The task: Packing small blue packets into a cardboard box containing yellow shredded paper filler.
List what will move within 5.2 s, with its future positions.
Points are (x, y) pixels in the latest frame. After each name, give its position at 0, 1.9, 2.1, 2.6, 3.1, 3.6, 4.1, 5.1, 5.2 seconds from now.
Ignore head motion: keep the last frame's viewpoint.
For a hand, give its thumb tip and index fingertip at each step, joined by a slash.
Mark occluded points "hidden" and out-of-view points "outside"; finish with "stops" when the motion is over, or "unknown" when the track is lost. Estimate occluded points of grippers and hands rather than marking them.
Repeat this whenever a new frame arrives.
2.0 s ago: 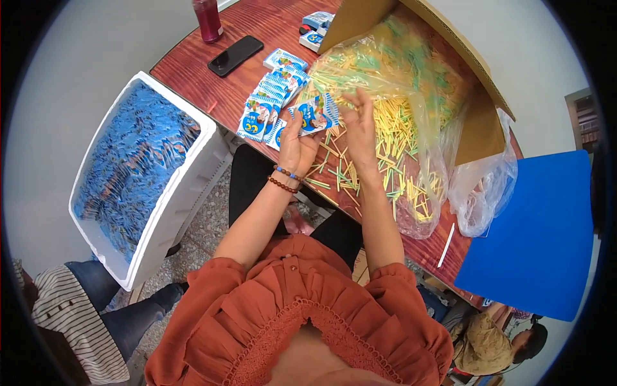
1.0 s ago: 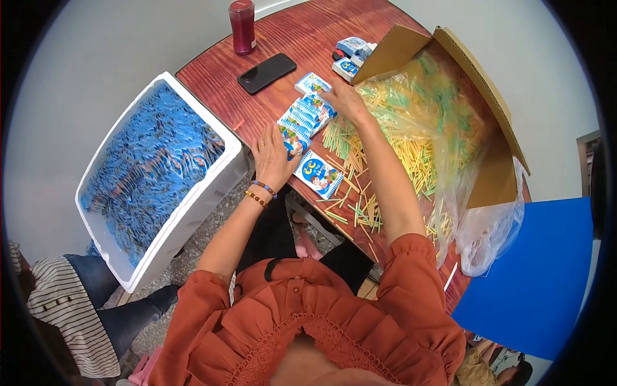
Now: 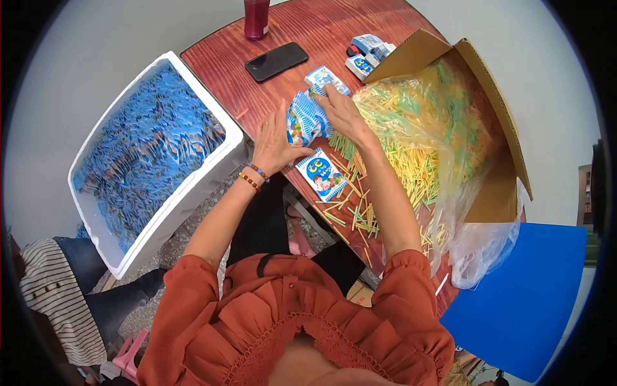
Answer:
bunch of blue packets: (308, 119) (292, 124) (290, 126) (296, 131) (294, 124) (293, 119) (294, 113) (103, 185) (102, 182)
left hand: (311, 152)/(283, 100) (300, 160)/(283, 99) (299, 159)/(271, 94) (293, 151)/(284, 116) (297, 148)/(281, 105) (299, 146)/(283, 109) (297, 141)/(287, 105) (126, 201)/(102, 200) (120, 198)/(102, 195)
right hand: (318, 97)/(324, 94) (302, 109)/(299, 111) (295, 130)/(298, 115) (304, 126)/(306, 116) (277, 138)/(291, 115) (284, 127)/(303, 110) (286, 123)/(302, 102) (101, 189)/(109, 168) (99, 191)/(107, 171)

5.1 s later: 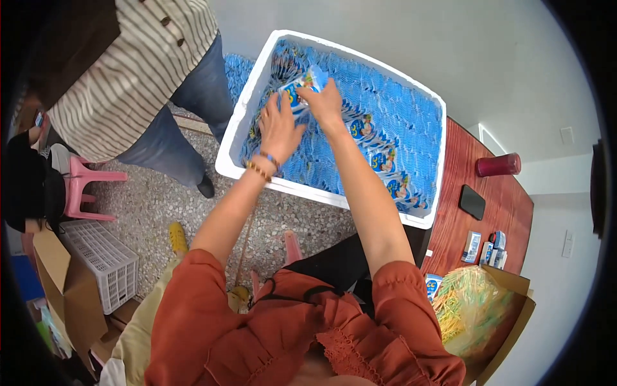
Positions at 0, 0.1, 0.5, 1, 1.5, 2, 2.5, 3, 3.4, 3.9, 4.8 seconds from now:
bunch of blue packets: (303, 87) (297, 80) (296, 75) (297, 84) (296, 79) (295, 80) (293, 75) hidden hidden hidden hidden
blue candy packet: (433, 286) (433, 286) (433, 286) (433, 286) (433, 286) (433, 286) (433, 286) (433, 286) (433, 286) (426, 280) (430, 304)
left hand: (301, 125)/(286, 94) (291, 111)/(281, 84) (293, 94)/(285, 76) (295, 98)/(277, 75) (292, 96)/(277, 78) (291, 97)/(280, 78) (286, 99)/(286, 78) (279, 88)/(279, 78) (272, 71)/(262, 47) (321, 95)/(314, 66) (426, 287)/(447, 278)
right hand: (301, 89)/(322, 86) (290, 83)/(312, 82) (294, 92)/(306, 76) (314, 105)/(320, 93) (311, 104)/(314, 104) (311, 78)/(314, 85) (303, 92)/(303, 80) (365, 220)/(363, 212) (411, 294)/(413, 290) (424, 288)/(430, 291) (436, 309)/(436, 307)

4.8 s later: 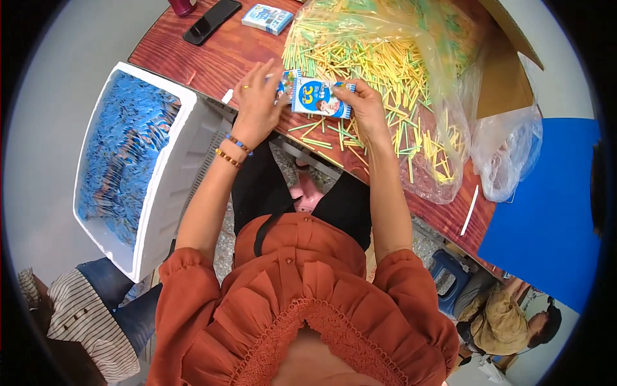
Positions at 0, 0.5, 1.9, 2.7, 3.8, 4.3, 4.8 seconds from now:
blue candy packet: (321, 98) (313, 118) (304, 126) (298, 122) (301, 120) (312, 117) (333, 101)
bunch of yellow and green sticks: hidden hidden hidden hidden hidden (414, 64) (394, 85)
left hand: (292, 100)/(283, 68) (308, 104)/(307, 98) (287, 105)/(300, 114) (281, 103)/(294, 108) (284, 100)/(297, 103) (298, 99)/(308, 102) (310, 87)/(326, 91)
right hand: (338, 88)/(338, 86) (327, 117)/(328, 118) (405, 123)/(400, 119) (436, 144)/(441, 149) (394, 54)/(396, 50) (408, 65)/(404, 70) (395, 81)/(372, 67)

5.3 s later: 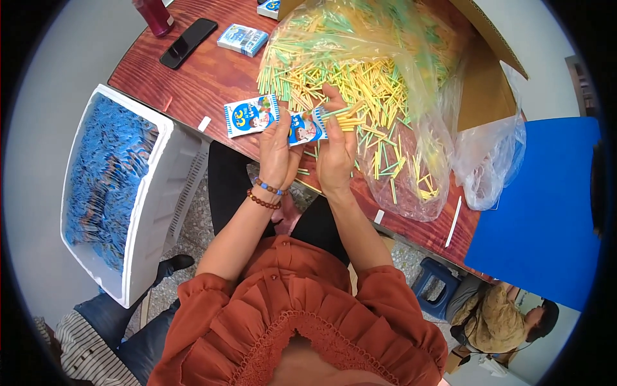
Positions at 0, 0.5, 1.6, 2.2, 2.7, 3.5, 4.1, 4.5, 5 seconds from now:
blue candy packet: (304, 127) (321, 119) (282, 117) (286, 117) (277, 104) (239, 48) stops
blue candy packet: (252, 115) (252, 115) (252, 115) (252, 115) (252, 115) (252, 115) (253, 117) (257, 104) (270, 113)
bunch of yellow and green sticks: (343, 116) (354, 111) (303, 107) (306, 111) hidden hidden hidden hidden hidden
left hand: (281, 110)/(297, 110) (299, 103)/(314, 107) (263, 105)/(277, 104) (264, 103)/(279, 102) (257, 96)/(273, 90) (205, 72)/(210, 67) (219, 88)/(224, 84) (234, 91)/(230, 82) (257, 102)/(263, 99)
right hand: (334, 116)/(326, 99) (373, 98)/(351, 94) (344, 119)/(350, 121) (338, 104)/(339, 105) (310, 93)/(310, 85) (253, 39)/(256, 46) (265, 107)/(274, 100) (268, 89)/(274, 88) (282, 110)/(279, 104)

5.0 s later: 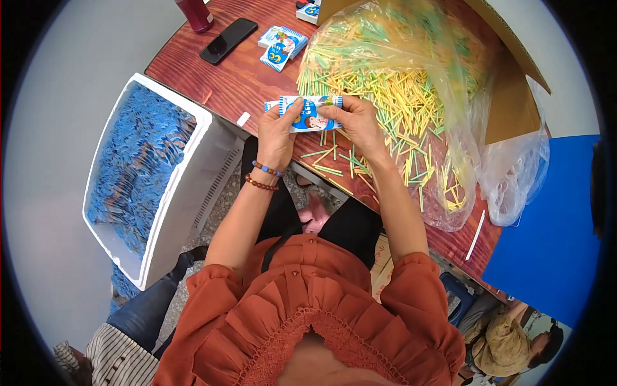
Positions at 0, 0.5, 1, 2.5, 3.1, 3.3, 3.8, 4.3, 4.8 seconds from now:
blue candy packet: (310, 113) (319, 112) (329, 120) (325, 128) (333, 130) (334, 132) (340, 117) (323, 115) (327, 103)
bunch of yellow and green sticks: hidden hidden hidden hidden (423, 82) (424, 83) (404, 102) (362, 94) hidden
left hand: (298, 102)/(304, 100) (298, 102)/(308, 107) (300, 110)/(312, 113) (302, 120)/(310, 118) (309, 120)/(320, 121) (310, 120)/(321, 122) (314, 108)/(326, 111) (301, 107)/(312, 104) (306, 100)/(320, 96)
right hand: (322, 111)/(318, 106) (353, 120)/(348, 104) (379, 112)/(375, 108) (403, 69)/(403, 69) (417, 83)/(414, 87) (418, 85)/(414, 89) (402, 94)/(386, 85) (355, 92)/(346, 77) (355, 86)/(346, 70)

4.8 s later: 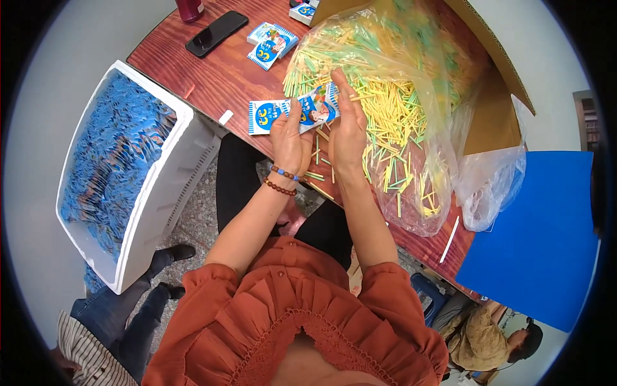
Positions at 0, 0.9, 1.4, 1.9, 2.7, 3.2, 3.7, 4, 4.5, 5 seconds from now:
blue candy packet: (316, 106) (283, 54) (259, 50) (266, 50) stops
blue candy packet: (269, 116) (269, 116) (269, 116) (269, 116) (292, 103) (311, 122) (325, 125) (315, 125) (311, 124) (348, 96)
left hand: (293, 101)/(308, 98) (267, 61)/(282, 51) (242, 51)/(251, 48) (251, 58)/(245, 55) (277, 84)/(277, 81) (291, 104)/(297, 105) (299, 111)/(309, 117) (291, 113)/(299, 123) (286, 114)/(297, 119) (324, 85)/(332, 89)
right hand: (347, 92)/(338, 74) (301, 59)/(299, 50) (273, 30)/(272, 37) (290, 40)/(298, 35) (311, 93)/(308, 94) (324, 116)/(321, 117) (337, 141)/(334, 127) (382, 114)/(378, 110) (394, 111)/(393, 114) (391, 111)/(388, 119)

